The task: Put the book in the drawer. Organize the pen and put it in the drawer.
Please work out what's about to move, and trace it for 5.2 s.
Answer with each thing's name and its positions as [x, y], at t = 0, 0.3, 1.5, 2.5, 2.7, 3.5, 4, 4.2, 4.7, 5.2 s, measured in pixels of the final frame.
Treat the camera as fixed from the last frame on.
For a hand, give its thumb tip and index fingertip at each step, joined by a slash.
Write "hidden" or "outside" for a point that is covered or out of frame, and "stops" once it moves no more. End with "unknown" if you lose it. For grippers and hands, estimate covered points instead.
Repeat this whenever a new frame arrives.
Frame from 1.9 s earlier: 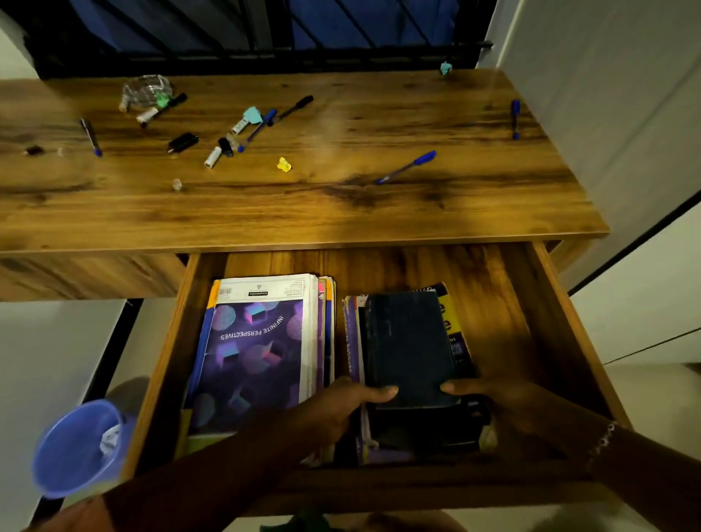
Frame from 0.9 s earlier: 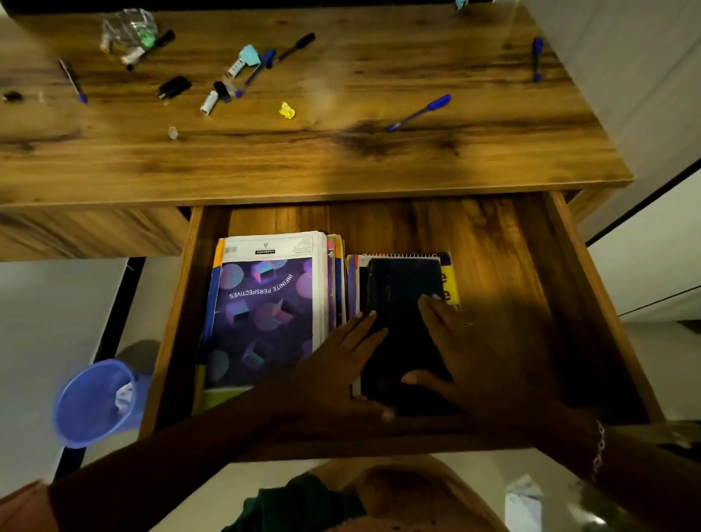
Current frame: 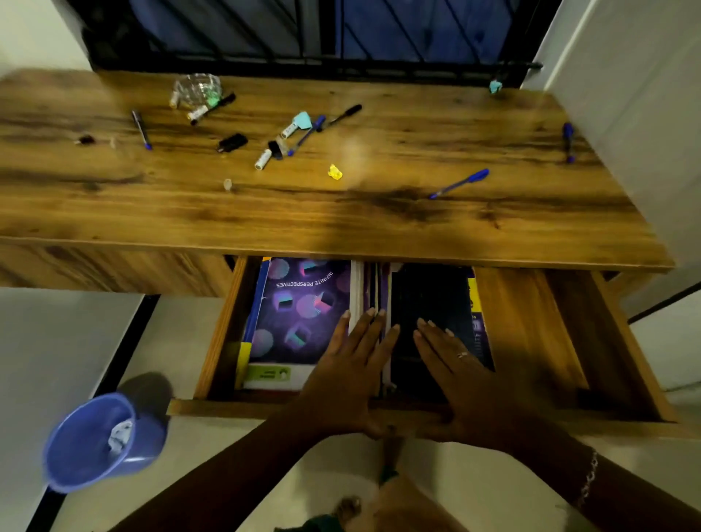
wooden drawer: [422, 351] [427, 294] hidden hidden hidden hidden hidden hidden hidden hidden
blue-capped pen: [460, 183] [460, 183] [452, 188] hidden hidden [489, 58] [433, 89] [408, 106] [400, 83] [424, 92]
blue-capped pen: [568, 143] [568, 143] [568, 143] hidden hidden [494, 57] [439, 89] [413, 105] [405, 82] [431, 91]
black-capped pen: [341, 117] [341, 117] [341, 117] [341, 117] [341, 117] [348, 111] [343, 122] [368, 114] [383, 114] [417, 104]
blue-capped pen: [307, 135] [307, 135] [307, 135] [307, 135] [307, 135] [307, 135] [307, 135] [307, 135] [313, 125] [395, 98]
left hand: [395, 447]/[380, 334] [390, 366]/[370, 280] [429, 185]/[412, 173] [462, 134]/[456, 122] [457, 130]/[452, 110] [358, 102]/[352, 97] [345, 111]/[339, 108] [365, 106]/[359, 103] [306, 126]/[295, 116] [391, 108]/[393, 104]
right hand: [404, 420]/[417, 327] [399, 340]/[412, 271] [452, 157]/[466, 152] [553, 115]/[571, 110] unknown

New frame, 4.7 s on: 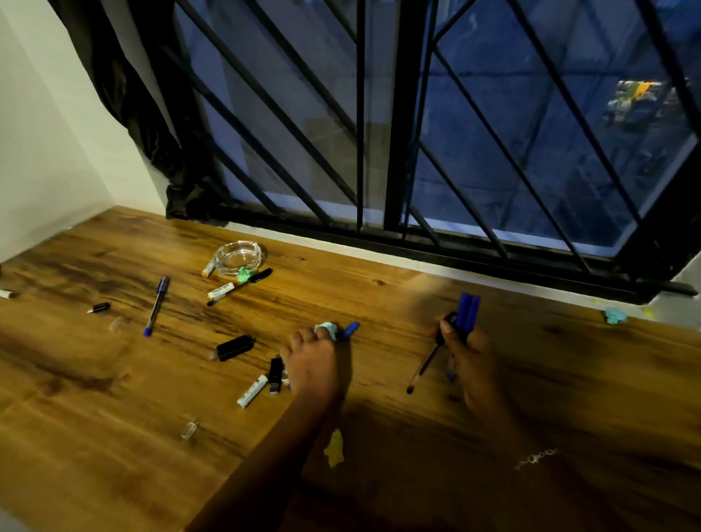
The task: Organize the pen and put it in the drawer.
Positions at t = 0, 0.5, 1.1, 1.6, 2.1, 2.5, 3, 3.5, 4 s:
blue-capped pen: [459, 329] [493, 362] [512, 425] [550, 470] outside outside outside outside outside
blue-capped pen: [468, 330] [511, 367] [538, 440] [581, 491] outside outside outside stops
black-capped pen: [432, 353] [481, 363] [500, 414] [537, 460] outside outside outside outside outside
blue-capped pen: [334, 344] [445, 361] [493, 402] [546, 466] outside outside outside outside outside
left hand: [325, 345]/[317, 324] [439, 369]/[442, 369] [497, 425]/[501, 440] [579, 454]/[563, 392] outside/[553, 497] [541, 527]/[525, 488] [521, 524]/[514, 483] outside/[497, 514] outside
right hand: [443, 325]/[438, 323] [475, 356]/[474, 347] [497, 427]/[480, 407] [525, 476]/[519, 482] outside outside outside outside outside

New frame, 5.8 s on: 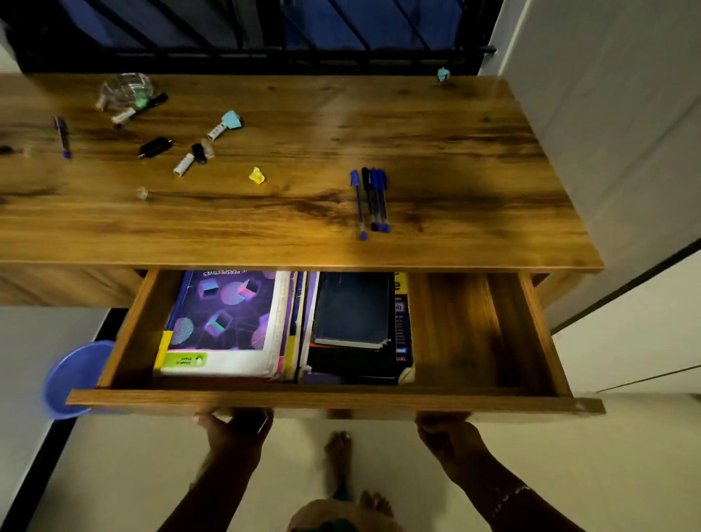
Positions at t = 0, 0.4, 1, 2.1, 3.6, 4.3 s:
wooden drawer: [340, 346] [338, 361] [331, 361] stops
blue-capped pen: [376, 200] [376, 200] [376, 200] [362, 200] [428, 240] [455, 380]
blue-capped pen: [383, 200] [383, 200] [383, 200] [367, 202] [438, 241] [464, 380]
black-capped pen: [370, 199] [370, 199] [370, 199] [357, 200] [420, 237] [446, 379]
blue-capped pen: [359, 205] [359, 205] [359, 205] [351, 199] [408, 232] [436, 385]
right hand: [424, 434]/[424, 417] [437, 482]/[442, 472] [459, 336]/[452, 327] [367, 193]/[369, 194] [407, 274]/[398, 265] [440, 396]/[441, 373]

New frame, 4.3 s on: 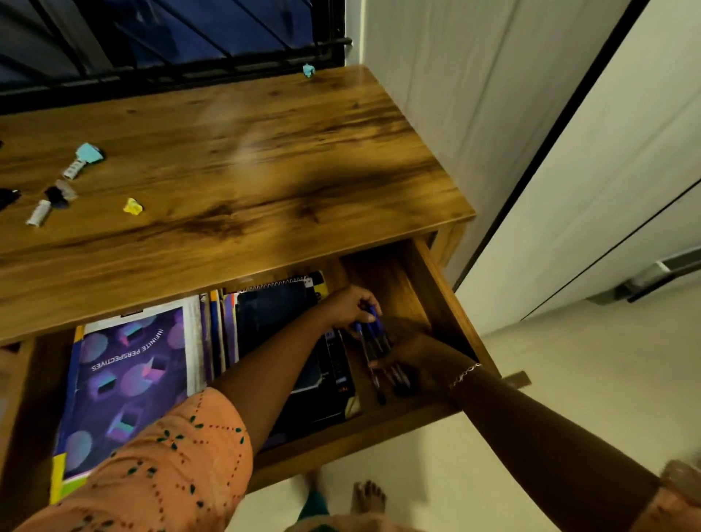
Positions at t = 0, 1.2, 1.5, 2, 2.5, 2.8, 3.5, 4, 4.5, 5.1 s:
wooden drawer: [246, 378] [246, 378] [246, 378] [246, 378] [272, 399] [269, 385] [256, 313] [279, 287] [261, 292] [261, 292]
blue-capped pen: [383, 349] [375, 363] [372, 362] [363, 368] [352, 375] [352, 375] hidden hidden hidden hidden
blue-capped pen: [391, 347] [381, 361] [378, 359] [370, 366] [358, 374] [358, 374] hidden hidden hidden hidden
black-capped pen: [376, 351] [368, 367] [366, 365] [357, 370] [345, 377] [345, 377] hidden hidden hidden hidden
blue-capped pen: [369, 360] [361, 371] [358, 369] [349, 372] [338, 376] [338, 376] hidden hidden hidden hidden
left hand: [368, 319]/[375, 315] [358, 333]/[362, 316] [357, 329]/[362, 314] [287, 312]/[287, 302] [243, 428]/[248, 409] [252, 416]/[243, 394] [244, 314]/[211, 271] [234, 321]/[225, 274] [216, 272]/[203, 237] [18, 252]/[20, 223]
right hand: [373, 369]/[372, 347] [382, 369]/[385, 356] [383, 366]/[384, 362] [309, 339]/[313, 328] [247, 474]/[259, 426] [252, 457]/[248, 414] [224, 314]/[240, 271] [227, 285]/[233, 262] [205, 245]/[220, 234] [40, 216]/[95, 216]

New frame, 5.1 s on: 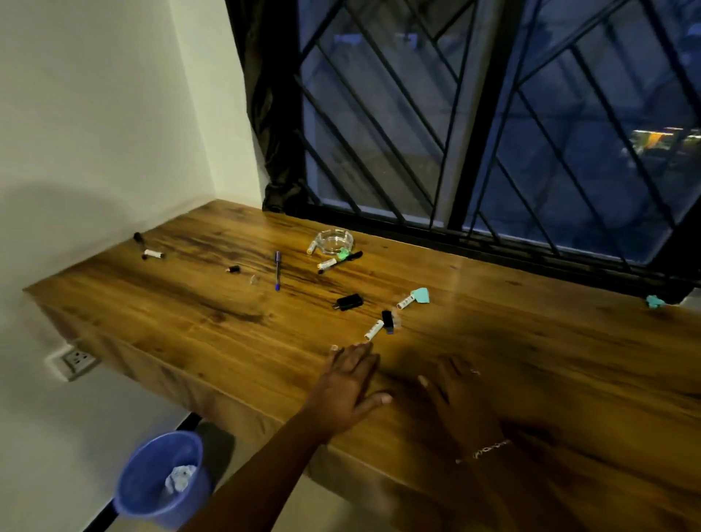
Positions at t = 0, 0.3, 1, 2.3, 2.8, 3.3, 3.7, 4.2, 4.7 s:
blue-capped pen: [277, 270] [277, 270] [279, 260] [142, 244] [142, 222] [254, 220] [294, 267] [307, 282] [375, 302]
black-capped pen: [341, 261] [341, 261] [341, 261] [280, 224] [254, 222] [277, 227] [315, 273] [320, 286] [388, 308]
black-capped pen: [141, 245] [141, 245] [141, 245] [137, 235] [148, 220] [275, 230] [310, 275] [314, 285] [381, 307]
left hand: [388, 392]/[377, 345] [340, 339]/[324, 308] [296, 266]/[287, 252] [139, 236]/[137, 237] [152, 221]/[151, 229] [259, 220]/[269, 223] [298, 269]/[302, 263] [298, 292]/[308, 285] [353, 310]/[364, 297]
right hand: [413, 366]/[423, 365] [369, 327]/[371, 320] [357, 262]/[353, 248] [271, 224]/[270, 219] [249, 220]/[242, 217] [271, 216]/[263, 219] [303, 268]/[297, 260] [296, 287]/[290, 284] [369, 308]/[362, 302]

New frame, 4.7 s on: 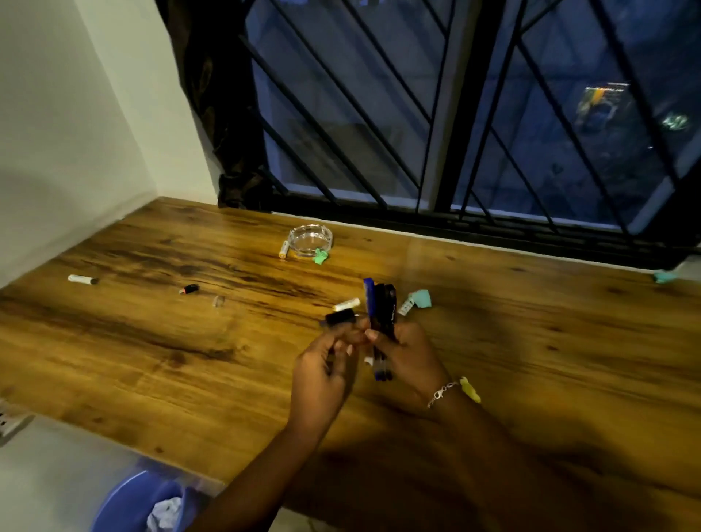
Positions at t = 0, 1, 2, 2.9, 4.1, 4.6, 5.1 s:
blue-capped pen: [372, 324] [596, 413] [601, 412] [601, 412] [601, 412] [601, 412] [567, 392]
black-capped pen: [389, 329] [580, 424] [580, 418] [580, 418] [580, 418] [580, 418] [555, 399]
black-capped pen: [380, 328] [589, 421] [588, 413] [588, 413] [588, 413] [588, 413] [560, 394]
left hand: [347, 340]/[360, 324] outside/[544, 504] outside outside outside outside outside
right hand: [365, 331]/[357, 328] [562, 420]/[587, 379] outside outside outside [631, 463]/[604, 440] [590, 428]/[573, 384]

